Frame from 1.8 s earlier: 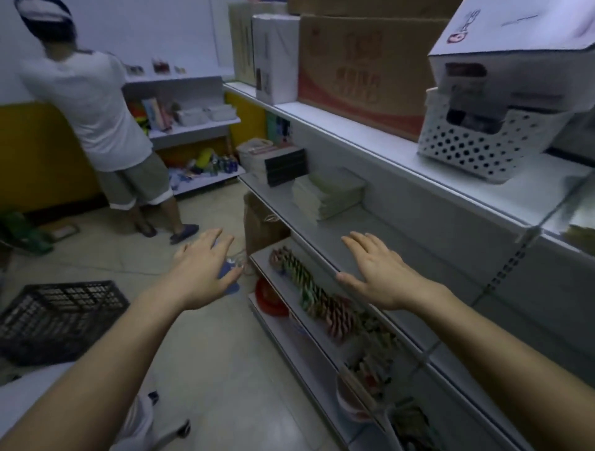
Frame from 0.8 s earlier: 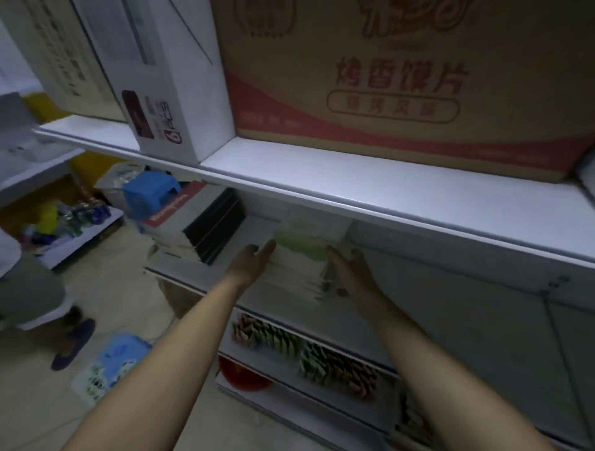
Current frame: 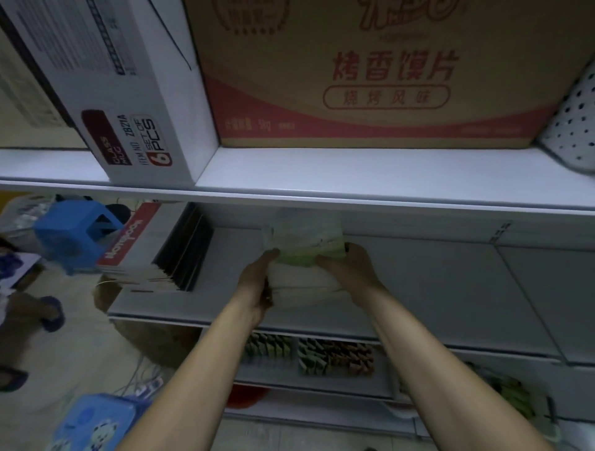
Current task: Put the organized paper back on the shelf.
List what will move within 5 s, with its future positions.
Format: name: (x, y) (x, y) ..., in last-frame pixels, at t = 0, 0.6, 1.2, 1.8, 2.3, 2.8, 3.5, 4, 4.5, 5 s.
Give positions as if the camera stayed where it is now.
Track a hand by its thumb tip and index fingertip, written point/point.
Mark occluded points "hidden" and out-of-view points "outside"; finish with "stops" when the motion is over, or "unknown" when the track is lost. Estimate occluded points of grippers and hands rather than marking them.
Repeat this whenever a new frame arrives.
notebook with green hill cover: (304, 244) (376, 304) outside outside outside outside outside outside outside outside
left hand: (280, 252)/(286, 259) (355, 320)/(345, 289) outside outside outside outside outside outside outside outside
right hand: (312, 258)/(319, 255) (405, 320)/(413, 288) outside outside outside outside outside outside outside outside

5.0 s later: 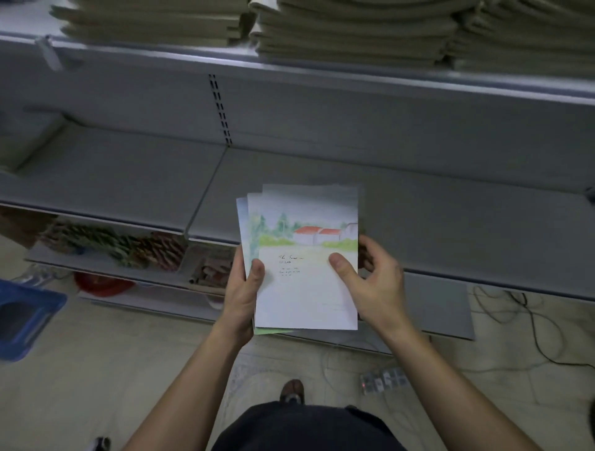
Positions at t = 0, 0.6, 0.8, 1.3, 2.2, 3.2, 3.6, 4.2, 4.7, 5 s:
notebook with red-roofed house cover: (307, 258) (405, 280) (427, 262) (404, 225) (526, 238) stops
notebook with pine trees cover: hidden (301, 278) (261, 270) (282, 263) (387, 274) (481, 235) (478, 239) (499, 244) stops
notebook with tree and teal band cover: hidden hidden hidden hidden hidden (416, 267) (430, 273) (469, 290) outside (571, 254)
left hand: (270, 256)/(263, 242) (285, 269)/(272, 256) (237, 270)/(237, 250) (257, 263)/(255, 244) (385, 264)/(354, 247) (413, 260)/(382, 243) (436, 268)/(392, 248) (446, 261)/(417, 248) (470, 259)/(433, 239) (475, 258)/(439, 239)
right hand: (332, 257)/(340, 240) (426, 278)/(428, 267) (457, 259)/(455, 243) (428, 219)/(433, 212) (433, 284)/(458, 266) (524, 238)/(534, 234) (526, 242)/(539, 237) (514, 305)/(523, 296) outside outside

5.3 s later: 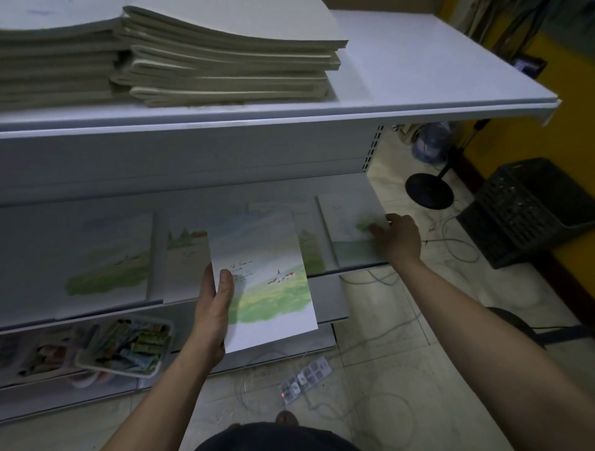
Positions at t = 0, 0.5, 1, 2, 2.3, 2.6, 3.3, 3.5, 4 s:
notebook with green hill cover: (262, 281) (261, 285) (162, 318) (119, 256) (116, 259) (108, 265) stops
notebook with red-roofed house cover: hidden hidden hidden (12, 325) (34, 316) (63, 310) (211, 259) (224, 250) (209, 252)
notebook with pine trees cover: hidden hidden hidden hidden hidden hidden (53, 311) (58, 313) (86, 300)
left hand: (225, 264)/(214, 256) (207, 277)/(246, 275) (94, 318)/(143, 300) outside outside outside (1, 294)/(45, 284) outside/(34, 290) (26, 298)/(82, 287)
right hand: (372, 226)/(382, 225) (300, 276)/(304, 269) (201, 302)/(206, 289) (149, 247)/(148, 240) (143, 248)/(150, 253) (98, 261)/(102, 261) (228, 246)/(233, 232) (241, 235)/(247, 225) (221, 237)/(234, 229)

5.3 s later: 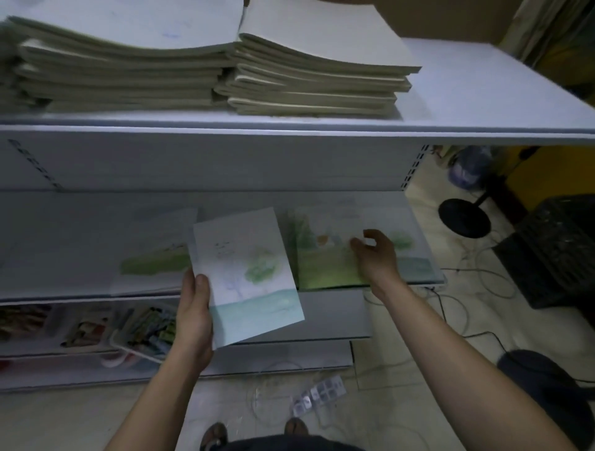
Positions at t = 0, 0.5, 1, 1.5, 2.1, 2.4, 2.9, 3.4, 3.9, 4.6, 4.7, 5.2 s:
notebook with tree and teal band cover: (247, 276) (262, 273) (308, 283) (405, 242) (393, 244) (400, 243) stops
notebook with green hill cover: hidden hidden hidden (305, 283) (306, 277) (291, 282) (176, 280) (156, 246) (141, 248) stops
notebook with red-roofed house cover: hidden hidden hidden hidden hidden hidden (71, 307) outside (55, 290) (230, 249) (232, 248) (223, 250)
left hand: (201, 275)/(199, 261) (218, 273)/(217, 257) (252, 272)/(242, 261) (272, 272)/(254, 258) (275, 266)/(252, 251) (265, 270)/(237, 255) (66, 303)/(70, 287) outside (10, 283)/(30, 277) (168, 272)/(173, 251) (170, 281)/(174, 263) (149, 277)/(151, 263)
right hand: (355, 239)/(360, 234) (341, 236)/(345, 230) (342, 277)/(347, 268) (429, 236)/(432, 234) (408, 234)/(414, 231) (320, 273)/(323, 262) (209, 261)/(204, 259) (182, 236)/(184, 243) (158, 258)/(157, 260) (270, 246)/(278, 243) (270, 245)/(275, 247) (243, 248)/(248, 235)

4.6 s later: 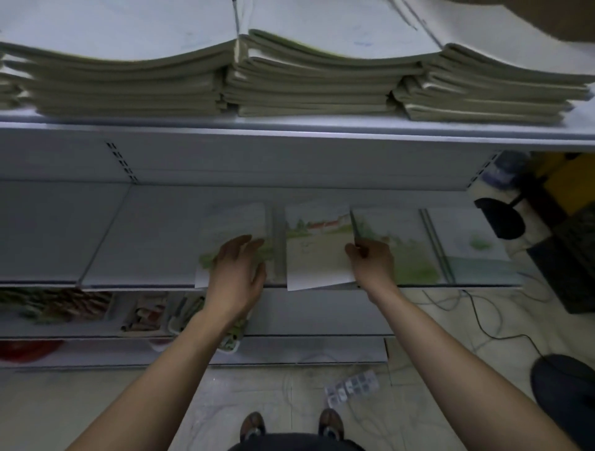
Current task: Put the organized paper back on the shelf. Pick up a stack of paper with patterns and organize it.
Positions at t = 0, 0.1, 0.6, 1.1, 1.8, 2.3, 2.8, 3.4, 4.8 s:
notebook with red-roofed house cover: (321, 245) (320, 245) (319, 248) (316, 230) stops
left hand: (259, 266)/(258, 245) (257, 274)/(256, 257) (242, 270)/(236, 256) outside outside outside outside outside outside
right hand: (350, 244)/(354, 241) (349, 243)/(350, 244) (327, 245)/(329, 232) (74, 275)/(83, 233) outside outside outside outside outside

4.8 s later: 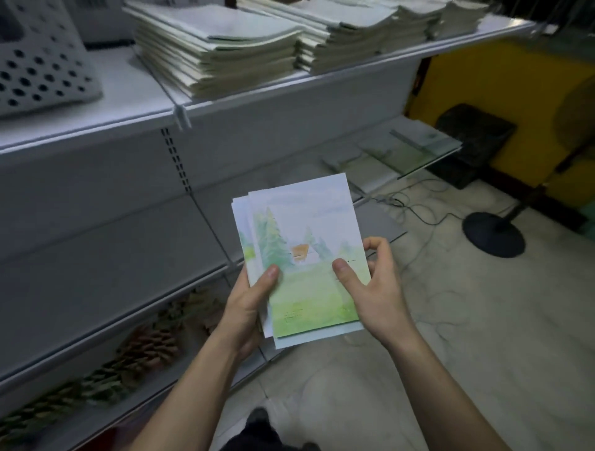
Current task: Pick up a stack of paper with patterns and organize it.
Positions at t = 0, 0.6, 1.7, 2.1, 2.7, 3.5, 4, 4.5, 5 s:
notebook with pine trees cover: (307, 255) (367, 197) (413, 134) (396, 153) (401, 136) stops
notebook with tree and teal band cover: hidden hidden (403, 179) (404, 180) (413, 173) (449, 122) (425, 136) (438, 129) (438, 129)
notebook with green hill cover: hidden hidden hidden hidden hidden (442, 158) (437, 159) (437, 158) (428, 173)
notebook with red-roofed house cover: (244, 256) (316, 190) (377, 170) (378, 172) (390, 161) (414, 154) (410, 156) (409, 155) (398, 169)
left hand: (290, 271)/(285, 252) (349, 190)/(335, 200) (401, 170)/(386, 174) (406, 169)/(381, 180) (423, 153)/(386, 173) (430, 157)/(424, 156) (429, 155)/(417, 160) (430, 155)/(415, 158) (408, 170)/(397, 172)
right hand: (336, 262)/(356, 254) (392, 198)/(393, 194) (425, 127)/(423, 131) (408, 144)/(411, 144) (423, 164)/(424, 153) (462, 111)/(461, 111) (438, 123)/(439, 125) (447, 144)/(447, 142) (438, 162)/(437, 155)

